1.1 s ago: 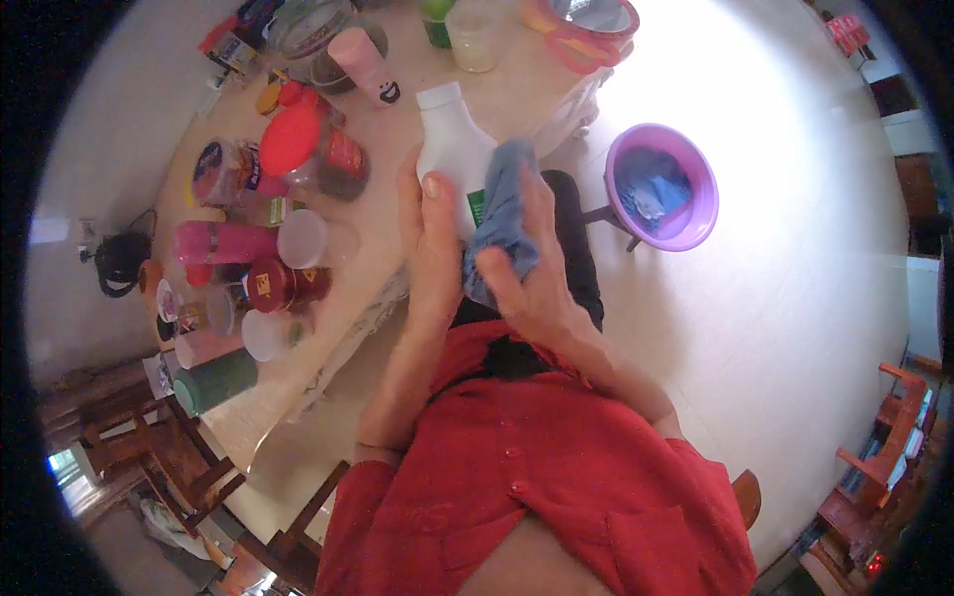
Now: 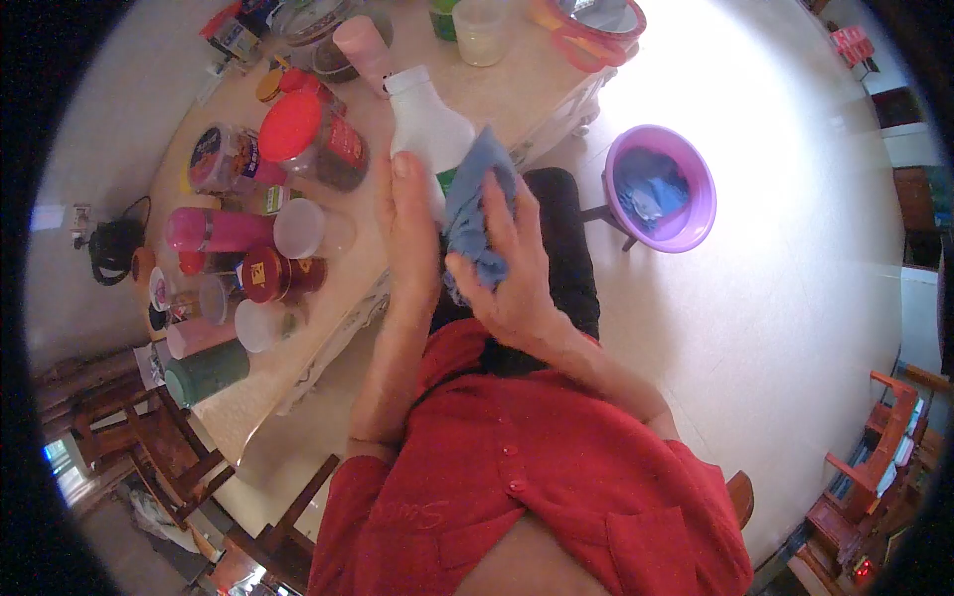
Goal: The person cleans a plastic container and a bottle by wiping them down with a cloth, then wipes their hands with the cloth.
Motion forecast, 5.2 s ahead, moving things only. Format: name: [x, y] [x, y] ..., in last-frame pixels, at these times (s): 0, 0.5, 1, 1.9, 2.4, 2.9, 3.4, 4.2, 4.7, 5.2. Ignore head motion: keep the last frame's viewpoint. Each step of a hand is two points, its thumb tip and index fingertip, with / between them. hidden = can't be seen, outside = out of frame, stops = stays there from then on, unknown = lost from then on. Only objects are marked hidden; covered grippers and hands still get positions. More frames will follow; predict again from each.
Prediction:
white plastic bottle with green label: [434, 149] [449, 171] [421, 170] [459, 169] [437, 164] [449, 198] [417, 162] [449, 197] [391, 166] [472, 180]
blue wiping cloth: [474, 212] [470, 178] [479, 216] [536, 244] [467, 204] [470, 172] [449, 225] [483, 185] [472, 230] [513, 257]
left hand: [406, 154]/[416, 138] [426, 177]/[440, 153] [366, 153]/[399, 141] [427, 212]/[359, 126] [420, 182]/[422, 151] [406, 175]/[436, 160] [368, 169]/[412, 158] [406, 177]/[434, 165] [317, 169]/[373, 141] [392, 189]/[417, 140]
right hand: [453, 261]/[492, 175] [448, 190]/[466, 115] [466, 231]/[477, 172] [546, 172]/[495, 158] [436, 241]/[472, 158] [462, 153]/[457, 123] [439, 264]/[447, 202] [479, 165]/[468, 148] [471, 244]/[488, 186] [520, 189]/[476, 174]

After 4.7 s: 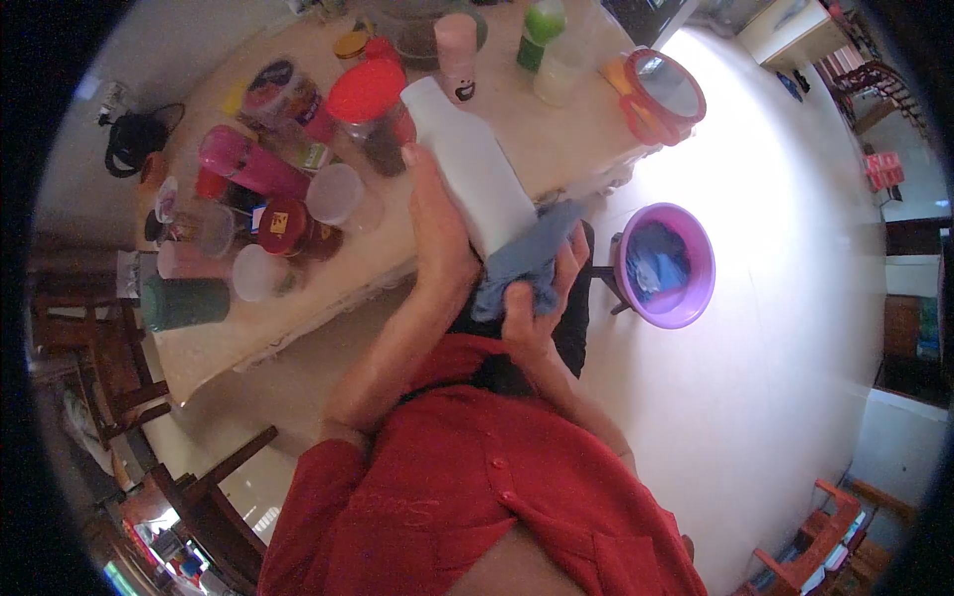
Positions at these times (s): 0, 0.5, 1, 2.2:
white plastic bottle with green label: [474, 171] [541, 212] [500, 203] [532, 189]
blue wiping cloth: [528, 256] [548, 291] [582, 237] [568, 248]
left hand: [409, 145]/[461, 141] [489, 195]/[507, 157] [525, 223]/[473, 171] [494, 180]/[504, 154]
right hand: [523, 269]/[554, 222] [574, 233]/[538, 206] [588, 227]/[576, 208] [551, 259]/[573, 220]

